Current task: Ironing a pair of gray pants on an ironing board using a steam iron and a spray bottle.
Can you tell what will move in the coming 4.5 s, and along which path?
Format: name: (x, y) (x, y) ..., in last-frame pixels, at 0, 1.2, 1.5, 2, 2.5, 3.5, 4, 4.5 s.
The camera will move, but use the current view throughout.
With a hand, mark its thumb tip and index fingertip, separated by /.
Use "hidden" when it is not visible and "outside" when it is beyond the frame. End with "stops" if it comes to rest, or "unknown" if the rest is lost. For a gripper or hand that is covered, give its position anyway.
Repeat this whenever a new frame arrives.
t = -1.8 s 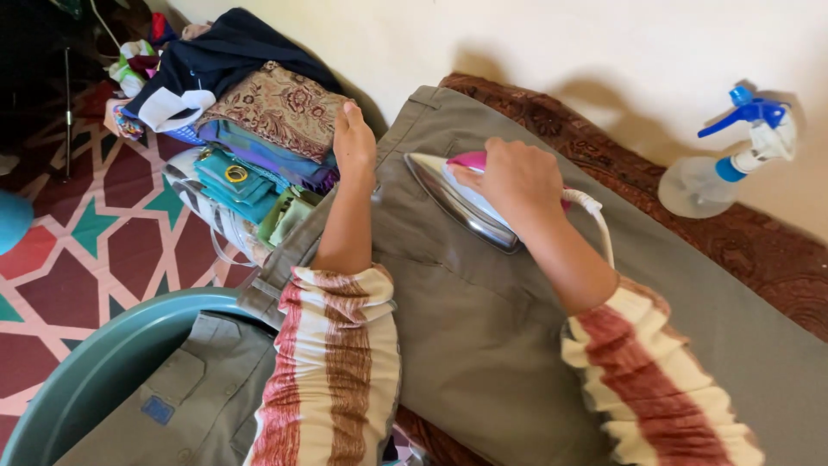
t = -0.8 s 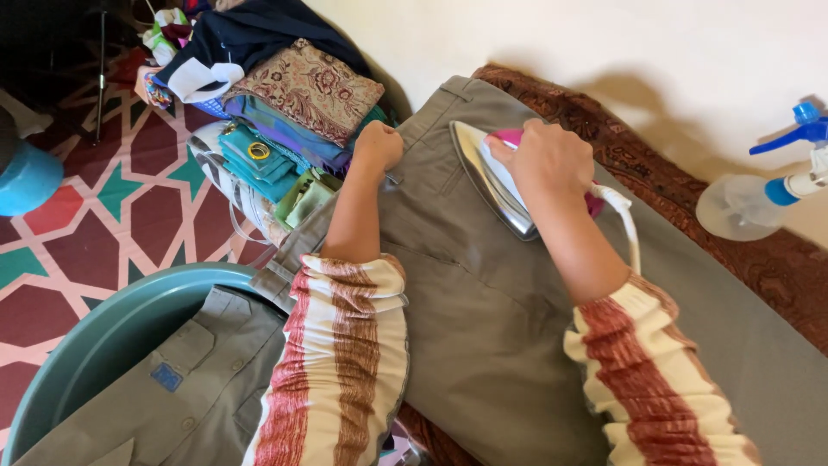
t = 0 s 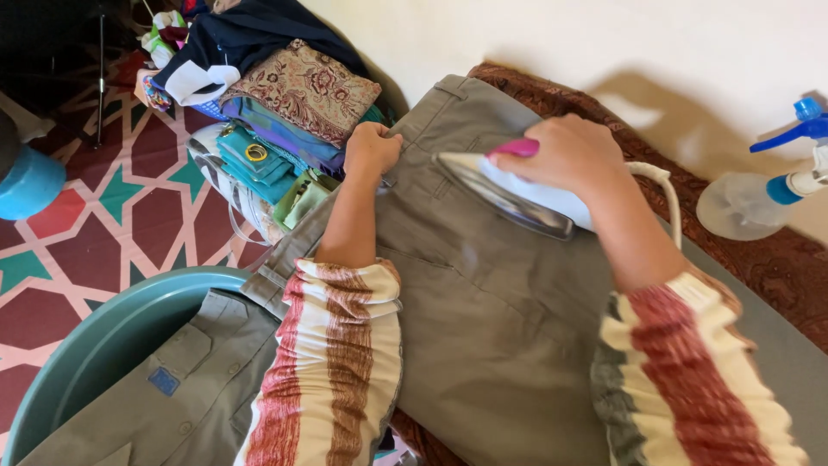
white and pink steam iron: (524, 185) (528, 152) (539, 161) (654, 257) (586, 182) (537, 201) (526, 205) (525, 199)
right hand: (499, 157)/(535, 167) (512, 112)/(550, 117) (530, 116)/(564, 121) (645, 210)/(684, 244) (578, 139)/(615, 159) (527, 168)/(558, 175) (509, 180)/(544, 178) (504, 164)/(539, 180)

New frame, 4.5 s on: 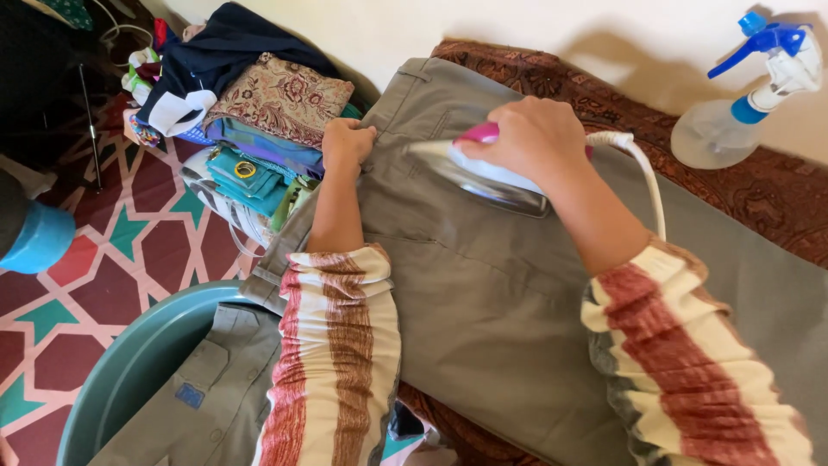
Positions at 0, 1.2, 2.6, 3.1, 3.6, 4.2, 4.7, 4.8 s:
white and pink steam iron: (494, 168) (472, 180) (506, 219) (716, 260) (648, 207) (620, 201) (604, 197) (653, 226)
left hand: (369, 129)/(363, 127) (368, 124)/(368, 129) (363, 136)/(359, 126) (362, 132)/(359, 120) (361, 136)/(360, 125) (354, 136)/(359, 125) (358, 131)/(347, 108) (359, 130)/(347, 114)
right hand: (465, 139)/(504, 147) (440, 160)/(485, 155) (482, 200)/(534, 195) (696, 230)/(747, 236) (629, 164)/(684, 188) (605, 153)/(649, 181) (588, 158)/(639, 173) (631, 182)/(688, 205)

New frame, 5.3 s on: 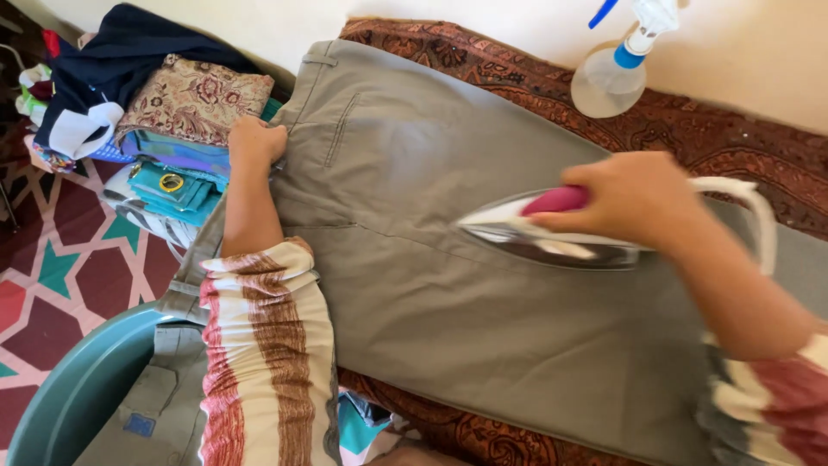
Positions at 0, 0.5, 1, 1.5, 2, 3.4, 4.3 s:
white and pink steam iron: (554, 227) (510, 223) (634, 257) (411, 256) (382, 243) (538, 307) (337, 306)
left hand: (276, 133)/(271, 142) (277, 132)/(271, 132) (268, 153)/(242, 164) (267, 178)/(255, 202) (257, 176)/(257, 200) (220, 205)/(200, 249) (206, 253)/(205, 278)
right hand: (536, 232)/(588, 210) (486, 206)/(523, 195) (616, 230)/(658, 243) (383, 233)/(429, 228) (354, 217)/(404, 210) (516, 294)/(586, 297) (299, 301)/(360, 276)

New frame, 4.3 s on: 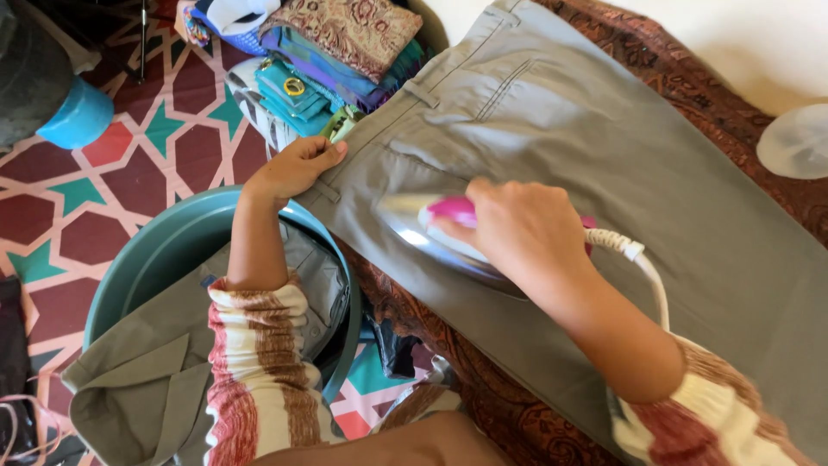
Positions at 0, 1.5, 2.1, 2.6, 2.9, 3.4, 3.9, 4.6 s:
white and pink steam iron: (466, 236) (443, 220) (472, 216) (523, 294) (659, 262) (638, 263) (660, 181) (656, 173)
left hand: (342, 148)/(332, 170) (347, 146)/(339, 167) (351, 151)/(336, 167) (345, 150)/(329, 163) (350, 151)/(336, 166) (447, 203)/(428, 144) (503, 287)/(477, 189) (504, 289)/(476, 186)
right hand: (436, 217)/(496, 216) (423, 196)/(474, 194) (454, 190)/(502, 190) (481, 311)/(553, 305) (644, 224)/(709, 252) (620, 237)/(677, 254) (655, 132)/(709, 165) (649, 125)/(709, 160)

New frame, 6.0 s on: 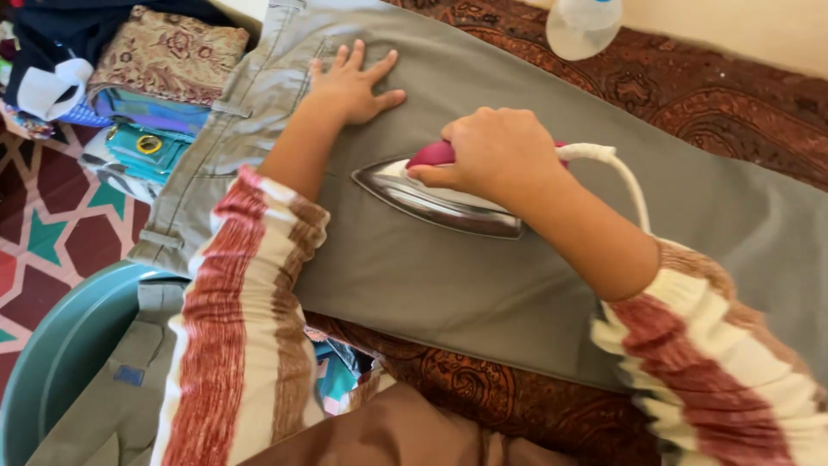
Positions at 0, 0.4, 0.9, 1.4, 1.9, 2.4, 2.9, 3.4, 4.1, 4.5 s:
white and pink steam iron: (446, 189) (696, 256) (546, 237) (550, 274) (710, 306) (550, 350) (546, 290) (570, 252) (575, 242) (643, 241)
right hand: (413, 174)/(471, 156) (687, 235)/(724, 228) (526, 238)/(587, 221) (533, 280)/(605, 265) (707, 313)/(730, 303) (517, 394)/(589, 374) (523, 319)/(599, 301) (557, 237)/(636, 241) (562, 233)/(639, 244) (625, 238)/(660, 243)

